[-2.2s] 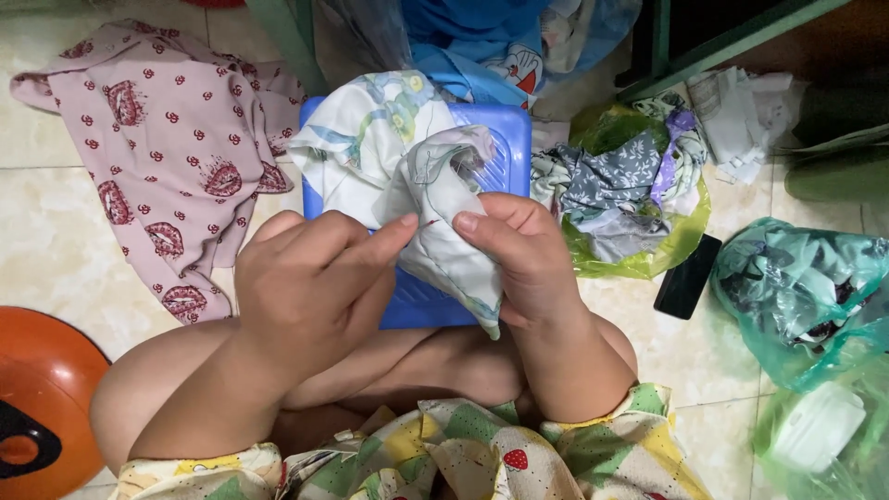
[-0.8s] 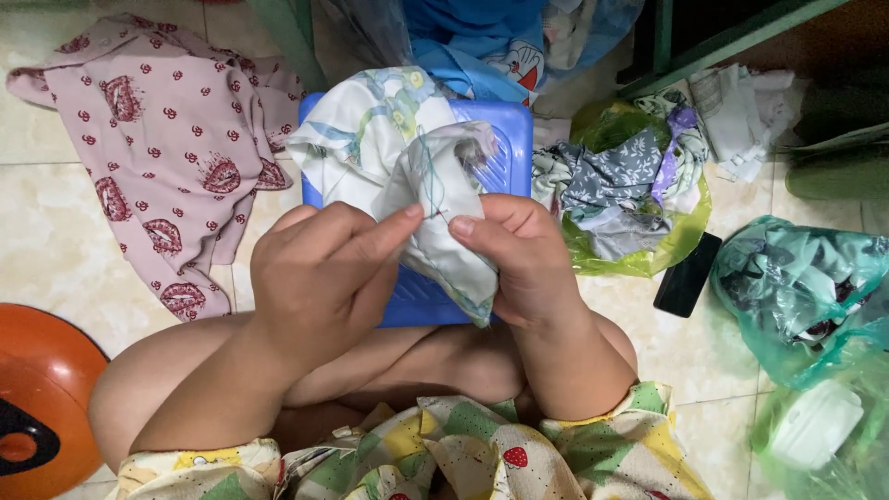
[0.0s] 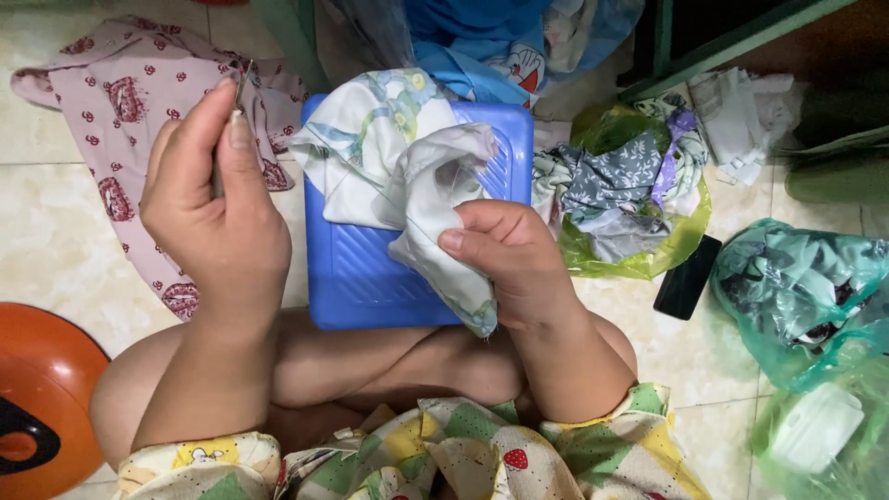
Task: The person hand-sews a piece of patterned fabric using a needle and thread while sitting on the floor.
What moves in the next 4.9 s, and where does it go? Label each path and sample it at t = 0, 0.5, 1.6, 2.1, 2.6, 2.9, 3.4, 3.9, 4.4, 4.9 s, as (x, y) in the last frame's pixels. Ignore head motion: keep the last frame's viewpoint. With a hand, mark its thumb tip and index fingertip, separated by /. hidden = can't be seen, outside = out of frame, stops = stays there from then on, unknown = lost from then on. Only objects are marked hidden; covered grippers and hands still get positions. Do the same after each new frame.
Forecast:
sewing needle with green thread: (240, 89) (225, 82) (431, 223) (255, 110) (425, 215) (420, 204) (423, 216) (426, 228) stops
left hand: (239, 128)/(231, 87) (221, 120)/(209, 74) (392, 252)/(420, 219) (252, 143)/(247, 99) (388, 241)/(414, 210) (385, 234)/(409, 199) (225, 155)/(237, 109) (384, 257)/(412, 224) (387, 258)/(413, 221) (323, 197)/(332, 166)
right hand: (450, 243)/(440, 235) (449, 241)/(441, 236) (482, 228)/(463, 212) (465, 243)/(452, 224) (474, 232)/(455, 233) (461, 240)/(445, 234) (466, 244)/(455, 232) (476, 234)/(459, 231) (475, 232)/(455, 222) (469, 235)/(454, 229)

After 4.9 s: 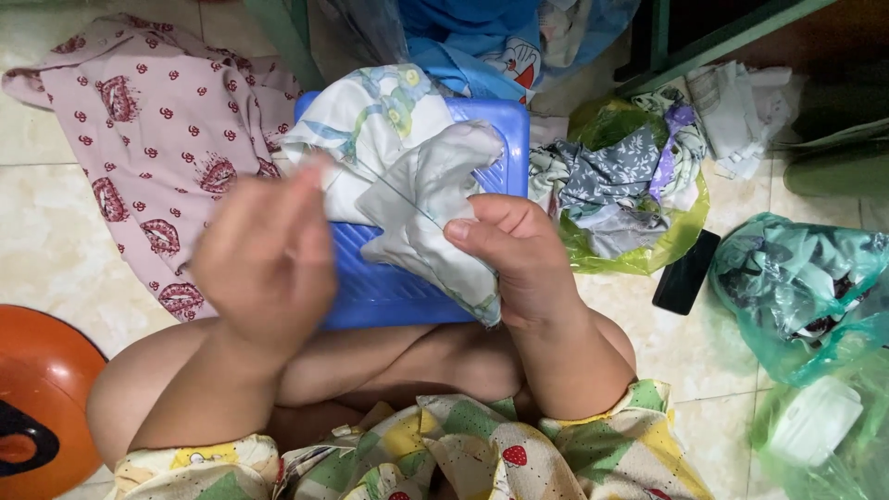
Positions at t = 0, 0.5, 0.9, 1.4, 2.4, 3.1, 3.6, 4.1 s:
sewing needle with green thread: (417, 227) (417, 229) (420, 224) (421, 223) (422, 222) (420, 225) (418, 228) (409, 211)
left hand: (312, 195)/(319, 163) (377, 259)/(404, 226) (379, 253)/(406, 220) (261, 144)/(260, 101) (380, 251)/(410, 219) (265, 161)/(270, 119) (374, 258)/(406, 224) (373, 233)/(398, 200)
right hand: (462, 232)/(446, 226) (469, 230)/(452, 221) (468, 226)/(448, 218) (447, 253)/(440, 240) (462, 233)/(446, 224) (450, 242)/(439, 224) (463, 235)/(447, 220) (454, 243)/(440, 226)

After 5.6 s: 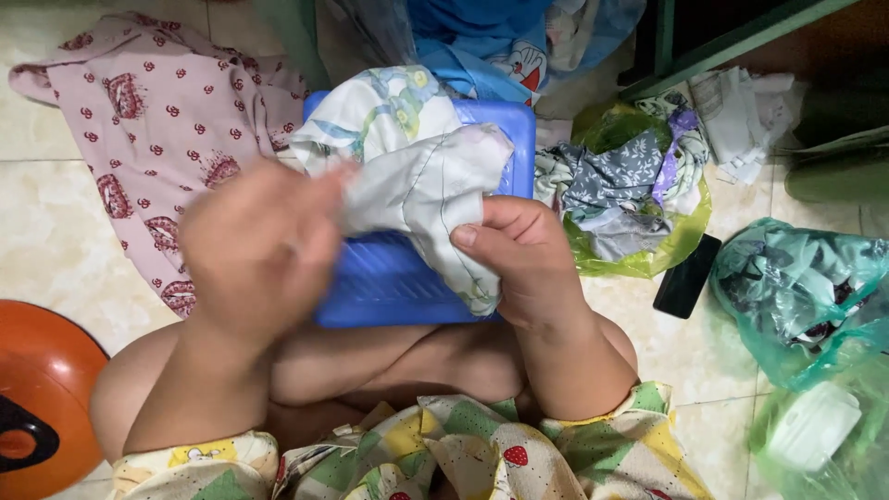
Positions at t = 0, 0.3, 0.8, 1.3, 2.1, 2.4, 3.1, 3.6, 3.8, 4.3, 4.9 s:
sewing needle with green thread: hidden (429, 233) (430, 210) (428, 214) (426, 219) (424, 221) (425, 221) (425, 220) (420, 205) (428, 221) (427, 216)
left hand: (324, 200)/(349, 164) (385, 263)/(413, 229) (398, 237)/(419, 206) (249, 131)/(253, 89) (384, 250)/(414, 214) (383, 250)/(411, 216) (255, 139)/(268, 101) (384, 249)/(412, 217) (388, 231)/(407, 199) (386, 250)/(417, 219) (386, 243)/(417, 212)

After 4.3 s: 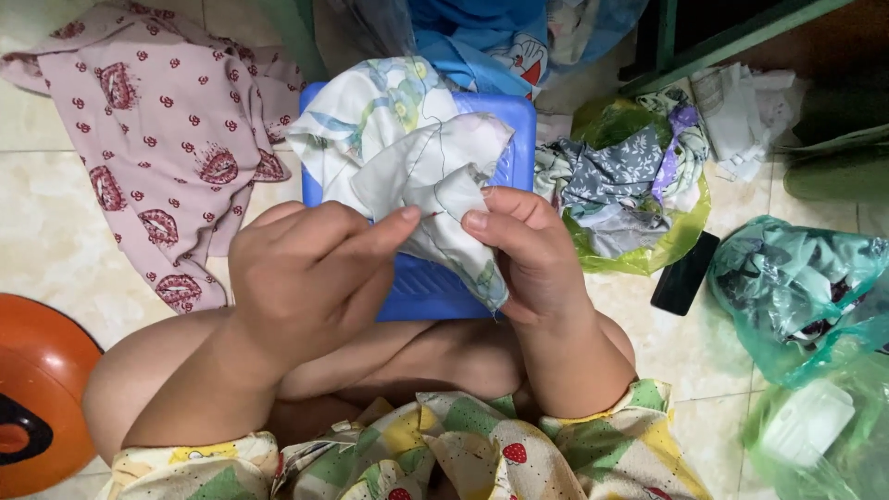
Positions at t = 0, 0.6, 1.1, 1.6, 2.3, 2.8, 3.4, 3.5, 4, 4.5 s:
sewing needle with green thread: (426, 215) (425, 211) (427, 213) (428, 215) (430, 212) (220, 54) (425, 219) (427, 218) (433, 210) (427, 213)
left hand: (384, 245)/(415, 214) (384, 238)/(416, 206) (220, 96)/(214, 55) (389, 245)/(414, 213) (392, 246)/(420, 209) (219, 91)/(207, 48) (386, 253)/(412, 217) (386, 251)/(414, 213) (400, 236)/(420, 207) (388, 245)/(418, 211)
right hand: (477, 225)/(457, 211) (474, 224)/(454, 210) (444, 258)/(422, 240) (480, 221)/(464, 209) (474, 223)/(462, 218) (470, 233)/(454, 213) (473, 227)/(459, 219) (470, 225)/(455, 214) stops

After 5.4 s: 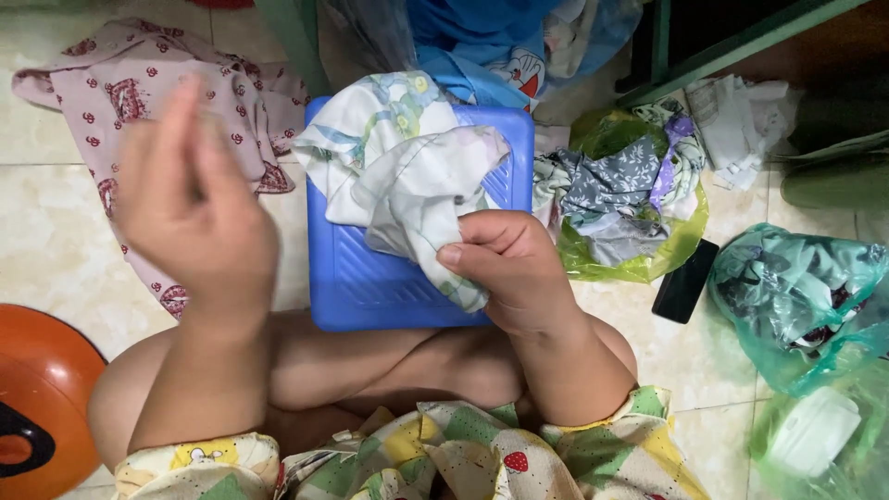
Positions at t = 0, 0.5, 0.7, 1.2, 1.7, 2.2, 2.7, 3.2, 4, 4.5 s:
sewing needle with green thread: (421, 234) (417, 239) (420, 236) (420, 235) (421, 234) (429, 232) (200, 95) (431, 236) stops
left hand: (208, 121)/(193, 74) (377, 271)/(402, 235) (377, 269)/(405, 231) (301, 178)/(313, 140) (377, 262)/(405, 229) (387, 263)/(414, 227) (199, 114)/(187, 72) (392, 264)/(420, 228) (305, 173)/(313, 144) (397, 272)/(416, 235)
right hand: (450, 258)/(442, 245) (468, 248)/(455, 232) (467, 249)/(453, 232) (459, 253)/(450, 239) (470, 244)/(456, 233) (461, 250)/(446, 236) (458, 258)/(437, 240) (478, 234)/(463, 228) (457, 258)/(449, 232) (471, 244)/(463, 224)

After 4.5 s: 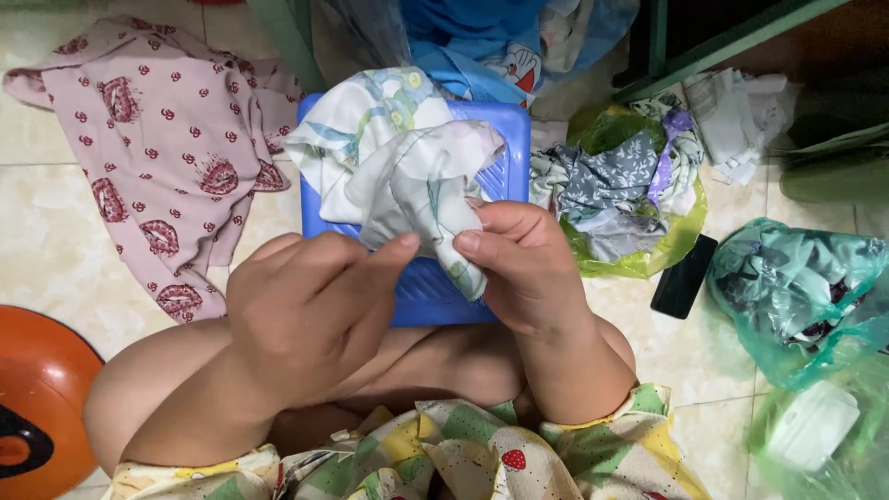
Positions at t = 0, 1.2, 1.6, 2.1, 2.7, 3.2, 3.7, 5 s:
sewing needle with green thread: (426, 243) (426, 232) (418, 213) hidden hidden (424, 239) (435, 235) (432, 221)
left hand: (394, 273)/(413, 236) (386, 262)/(411, 227) (382, 237)/(404, 206) (371, 257)/(401, 225) (371, 222)/(392, 197) (380, 269)/(408, 237) (392, 265)/(421, 233) (395, 247)/(418, 218)
right hand: (470, 244)/(461, 224) (470, 238)/(458, 217) (456, 248)/(443, 228) (470, 241)/(461, 221) (457, 254)/(445, 233) (468, 245)/(461, 223) (460, 246)/(456, 226) (460, 247)/(453, 228)

